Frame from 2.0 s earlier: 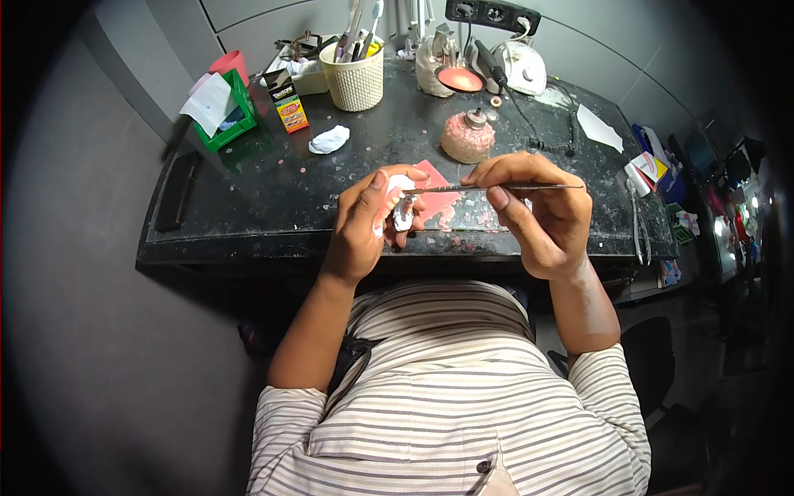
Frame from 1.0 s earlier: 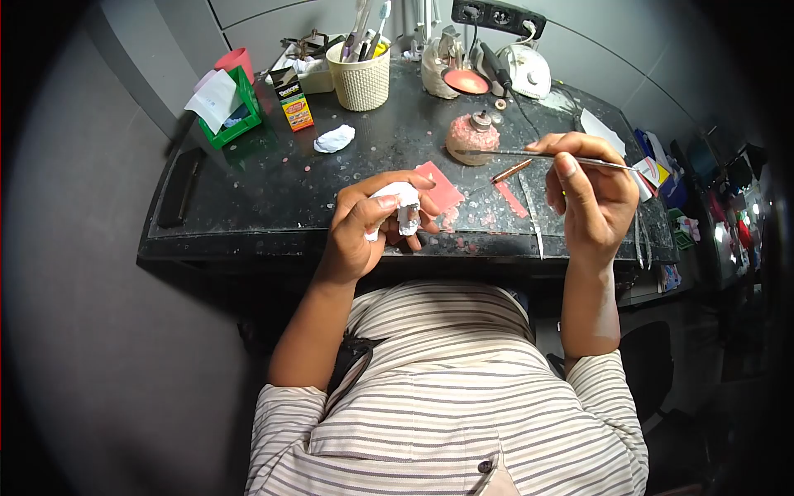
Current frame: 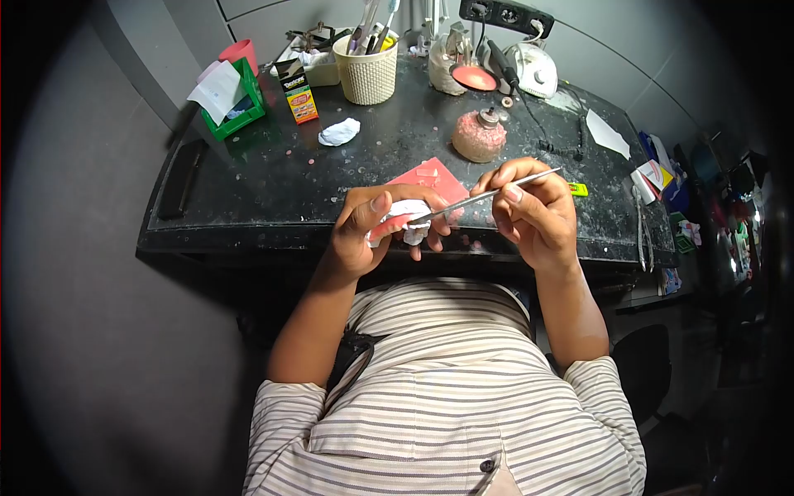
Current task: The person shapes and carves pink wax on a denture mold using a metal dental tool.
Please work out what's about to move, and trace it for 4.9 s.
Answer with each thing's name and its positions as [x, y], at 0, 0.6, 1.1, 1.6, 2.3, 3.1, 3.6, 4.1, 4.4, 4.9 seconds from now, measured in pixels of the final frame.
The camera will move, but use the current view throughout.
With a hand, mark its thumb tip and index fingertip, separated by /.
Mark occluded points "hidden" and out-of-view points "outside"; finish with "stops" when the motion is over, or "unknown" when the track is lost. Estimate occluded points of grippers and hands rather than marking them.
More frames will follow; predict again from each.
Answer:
white denture mold with pink wax: [399, 221] [399, 222] [399, 220] [399, 219] [400, 217] [401, 216] [401, 215] [398, 211] [398, 203] [400, 210]
long metal wax carving tool: [486, 195] [485, 192] [493, 194] [494, 194] [560, 129] [530, 79] [528, 80] [557, 98] [562, 100] [522, 179]
right hand: [513, 186]/[498, 184] [512, 184]/[497, 180] [518, 184]/[502, 180] [519, 183]/[504, 181] [564, 127]/[552, 120] [538, 78]/[529, 75] [537, 77]/[529, 74] [560, 96]/[554, 94] [566, 98]/[559, 96] [524, 179]/[518, 175]

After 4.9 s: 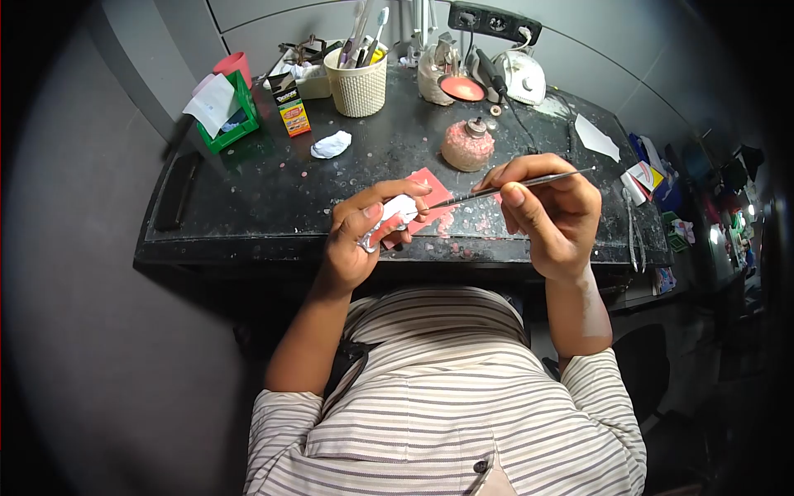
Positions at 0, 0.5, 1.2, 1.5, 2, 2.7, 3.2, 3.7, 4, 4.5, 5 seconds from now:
long metal wax carving tool: [506, 187] [499, 192] [498, 192] [503, 194] [542, 80] [516, 87] [535, 111] [536, 111] [538, 110] [529, 108] [517, 155]
right hand: [508, 187]/[502, 184] [496, 192]/[492, 187] [495, 193]/[488, 190] [500, 194]/[496, 190] [542, 77]/[537, 74] [525, 84]/[515, 83] [541, 109]/[533, 108] [543, 108]/[534, 105] [547, 111]/[538, 104] [549, 108]/[539, 102] [536, 146]/[524, 141]

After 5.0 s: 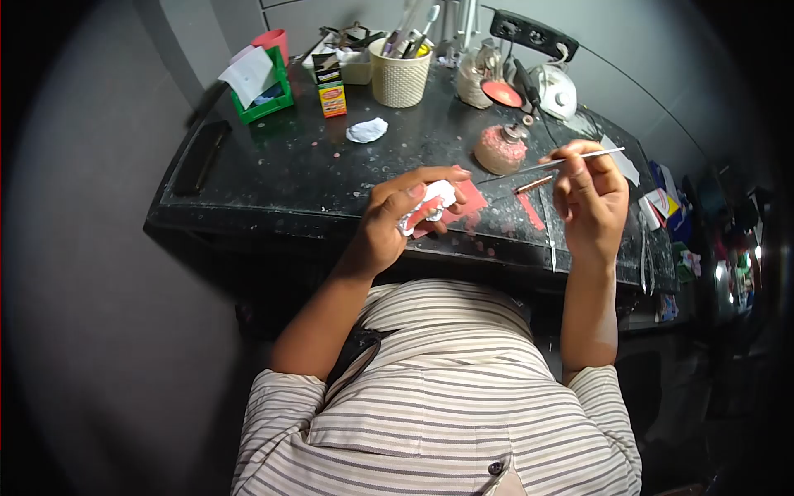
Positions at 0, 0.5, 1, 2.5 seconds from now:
white denture mold with pink wax: [427, 207] [427, 207] [426, 208] [432, 192]
long metal wax carving tool: [555, 162] [524, 174] [524, 178] [583, 184]
left hand: [415, 185]/[460, 180] [414, 187]/[457, 177] [412, 182]/[457, 177] [416, 166]/[452, 159]
right hand: [573, 157]/[562, 151] [540, 168]/[532, 163] [542, 169]/[534, 165] [594, 170]/[586, 193]

